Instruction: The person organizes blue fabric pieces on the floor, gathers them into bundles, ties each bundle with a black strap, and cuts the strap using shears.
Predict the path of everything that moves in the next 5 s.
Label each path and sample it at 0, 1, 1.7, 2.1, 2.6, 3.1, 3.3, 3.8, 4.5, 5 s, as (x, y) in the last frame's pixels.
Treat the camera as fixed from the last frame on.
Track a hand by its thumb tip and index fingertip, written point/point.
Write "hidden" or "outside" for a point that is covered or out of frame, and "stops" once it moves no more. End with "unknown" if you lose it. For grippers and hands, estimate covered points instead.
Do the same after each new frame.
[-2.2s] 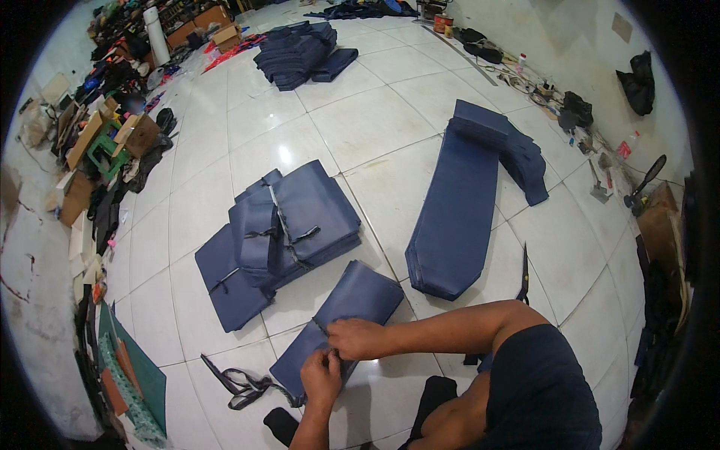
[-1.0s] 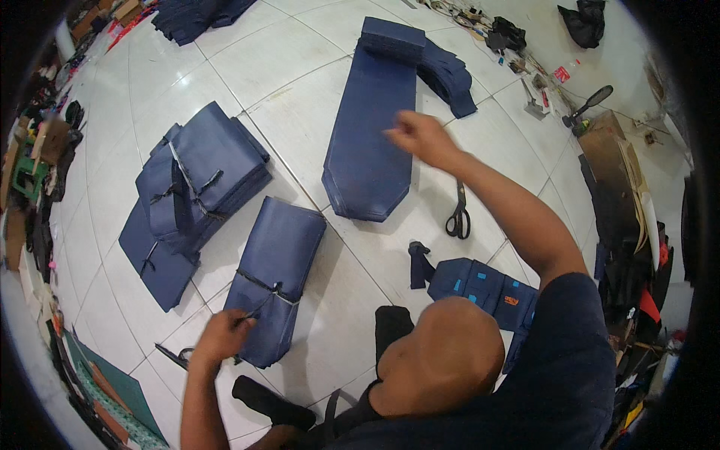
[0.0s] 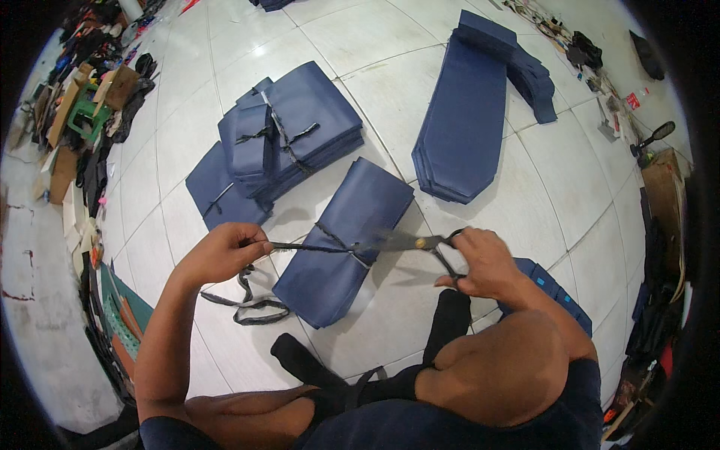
black tailor's shears: (422, 243) (426, 255) (425, 261) stops
bundle of oblong blue fabric pieces: (344, 241) (344, 241) (344, 241) (344, 241) (341, 243) (343, 241) (335, 244) (217, 263) (197, 192) (210, 187)
long black strap: (248, 295) (226, 291) (226, 291) (226, 291) (226, 291) (226, 291) (226, 291) (226, 291) (226, 291) (237, 295)
left hand: (269, 249)/(263, 256) (352, 261)/(342, 255) (348, 259)/(344, 258) (348, 261)/(345, 260) (294, 298)/(298, 307) (302, 286)/(316, 283) (293, 283)/(307, 281) (172, 242)/(186, 233) (165, 186)/(157, 184) (277, 324)/(278, 311)
right hand: (441, 284)/(457, 246) (421, 284)/(434, 278) (365, 246)/(369, 238) (368, 244)/(373, 236) (359, 170)/(388, 169) (361, 163)/(384, 180) (369, 184)/(379, 190) (309, 260)/(312, 262) (229, 237)/(253, 231) (464, 249)/(469, 219)

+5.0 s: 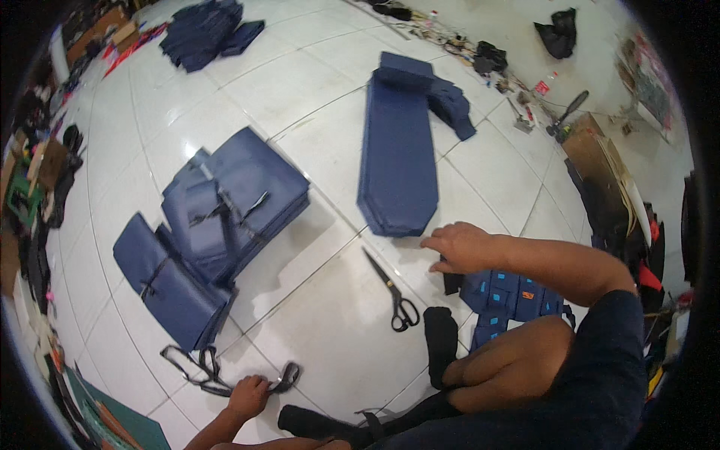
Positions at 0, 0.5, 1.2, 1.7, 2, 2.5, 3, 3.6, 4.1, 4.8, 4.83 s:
long black strap: (225, 382) (399, 262) (430, 188) (447, 177) (409, 238) (410, 252) (426, 266) (348, 269) (376, 259) (380, 254) (380, 254)
left hand: (272, 398)/(267, 386) (361, 284)/(352, 275) (373, 208)/(366, 182) (380, 161)/(387, 167) (245, 188)/(257, 183) (128, 300)/(128, 317) (409, 293)/(394, 267) (340, 222)/(330, 233) (356, 194)/(370, 216) (356, 185)/(365, 200) (356, 186)/(364, 202)
right hand: (432, 276)/(426, 249) (377, 296)/(364, 286) (389, 271)/(369, 242) (389, 268)/(375, 239) (417, 263)/(416, 271) (483, 226)/(481, 225) (408, 276)/(402, 269) (402, 256)/(406, 258) (400, 256)/(403, 263) (424, 202)/(421, 200) (424, 200)/(421, 198)

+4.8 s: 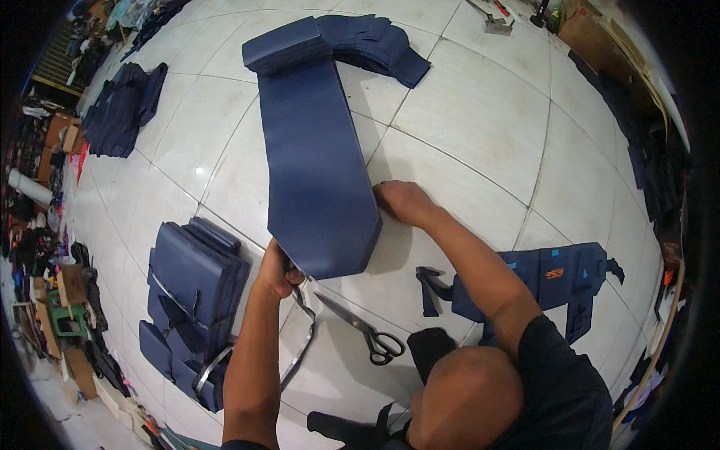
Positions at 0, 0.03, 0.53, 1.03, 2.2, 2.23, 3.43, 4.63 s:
long black strap: (308, 326) (308, 327) (294, 321) (253, 210) (267, 243) (265, 245) (267, 237) (260, 221)
left hand: (281, 229)/(296, 243) (282, 230)/(296, 244) (286, 249)/(286, 254) (257, 158)/(254, 160) (333, 146)/(340, 147) (335, 144)/(340, 146) (332, 140)/(341, 139) (330, 141)/(336, 144)
right hand: (382, 199)/(380, 196) (382, 195)/(379, 193) (381, 166)/(375, 164) (361, 121)/(369, 120) (330, 133)/(333, 130) (328, 132)/(332, 130) (330, 126)/(321, 131) (337, 133)/(335, 128)

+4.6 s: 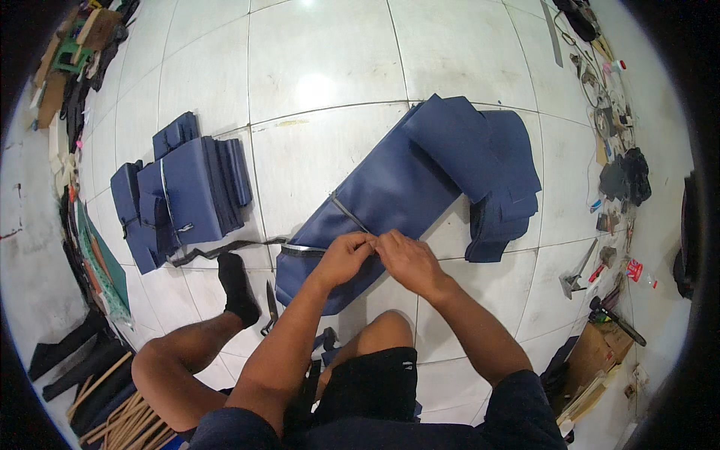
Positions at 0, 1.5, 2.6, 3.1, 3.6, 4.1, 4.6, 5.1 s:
black tailor's shears: (271, 309) (271, 309) (271, 309) (279, 301) (282, 303) (348, 358) (383, 273) (414, 289)
long black strap: (276, 242) (279, 228) (272, 236) (253, 222) (218, 231) (221, 220) (224, 232) (263, 280)
left hand: (374, 245)/(376, 245) (374, 241)/(369, 237) (364, 232)/(354, 228) (278, 236)/(272, 219) (253, 244)/(251, 218) (275, 229)/(273, 197) (301, 237)/(296, 202) (324, 310)/(324, 292)
right hand: (383, 252)/(388, 247) (383, 241)/(386, 235) (391, 244)/(392, 237) (273, 324)/(279, 317) (275, 325)/(284, 320) (321, 381)/(349, 374) (360, 292)/(381, 292) (390, 297)/(400, 301)

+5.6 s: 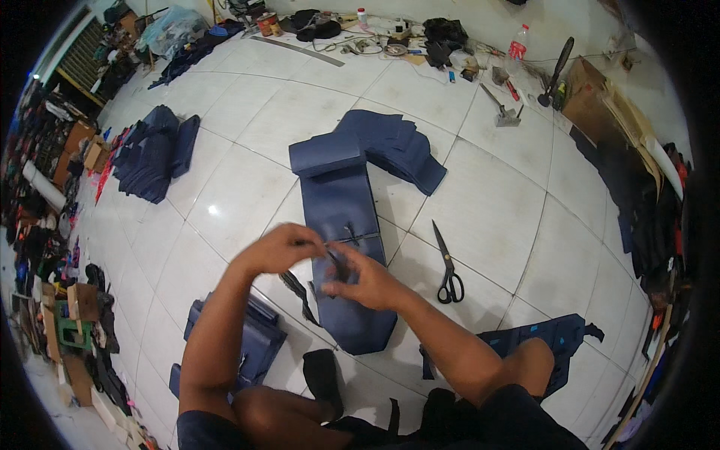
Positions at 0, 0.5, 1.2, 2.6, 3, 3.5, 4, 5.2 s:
long black strap: (292, 281) (297, 246) (297, 246) (297, 246) (297, 246) (297, 259) (295, 262) (328, 279)
stack of small blue fabric rectangles: (327, 154) (327, 154) (326, 154) (317, 273) (314, 268) (349, 275) (357, 281) (362, 274)
left hand: (312, 253)/(313, 255) (276, 180)/(276, 176) (306, 148)/(308, 160) (301, 277)/(320, 252) (291, 270)/(315, 259) (336, 276)/(343, 266) (348, 284)/(335, 266) (354, 257)/(356, 256)
right hand: (336, 279)/(341, 252) (374, 250)/(387, 245) (346, 122)/(363, 142) (311, 232)/(328, 230) (327, 211)/(353, 208) (382, 288)/(384, 283) (391, 294)/(393, 290) (363, 284)/(362, 283)

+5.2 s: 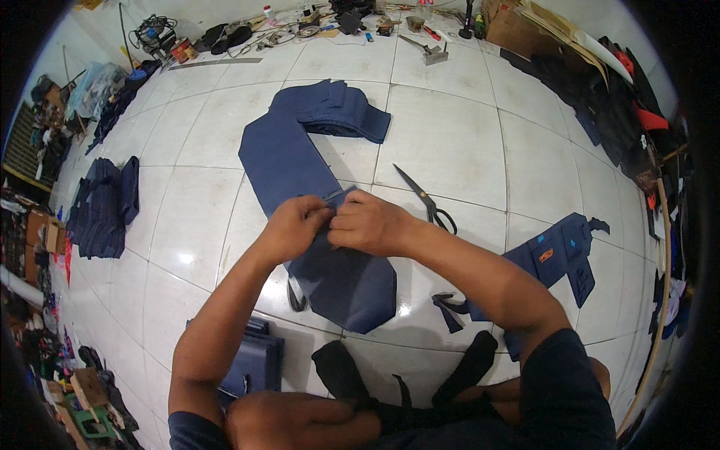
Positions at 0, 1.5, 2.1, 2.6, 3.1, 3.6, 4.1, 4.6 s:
long black strap: (304, 253) (297, 233) (301, 240) (302, 242) (292, 252) (299, 247) (294, 240) (272, 238)
left hand: (323, 213)/(325, 216) (306, 236)/(308, 240) (306, 239)/(308, 245) (300, 240)/(293, 253) (304, 243)/(312, 245) (309, 247)/(312, 247) (309, 248)/(307, 248) (317, 242)/(321, 241)
right hand: (343, 241)/(342, 239) (313, 229)/(318, 216) (313, 250)/(320, 241) (330, 240)/(335, 239) (310, 251)/(312, 239) (316, 249)/(313, 243) (320, 248)/(323, 244) (331, 242)/(333, 240)

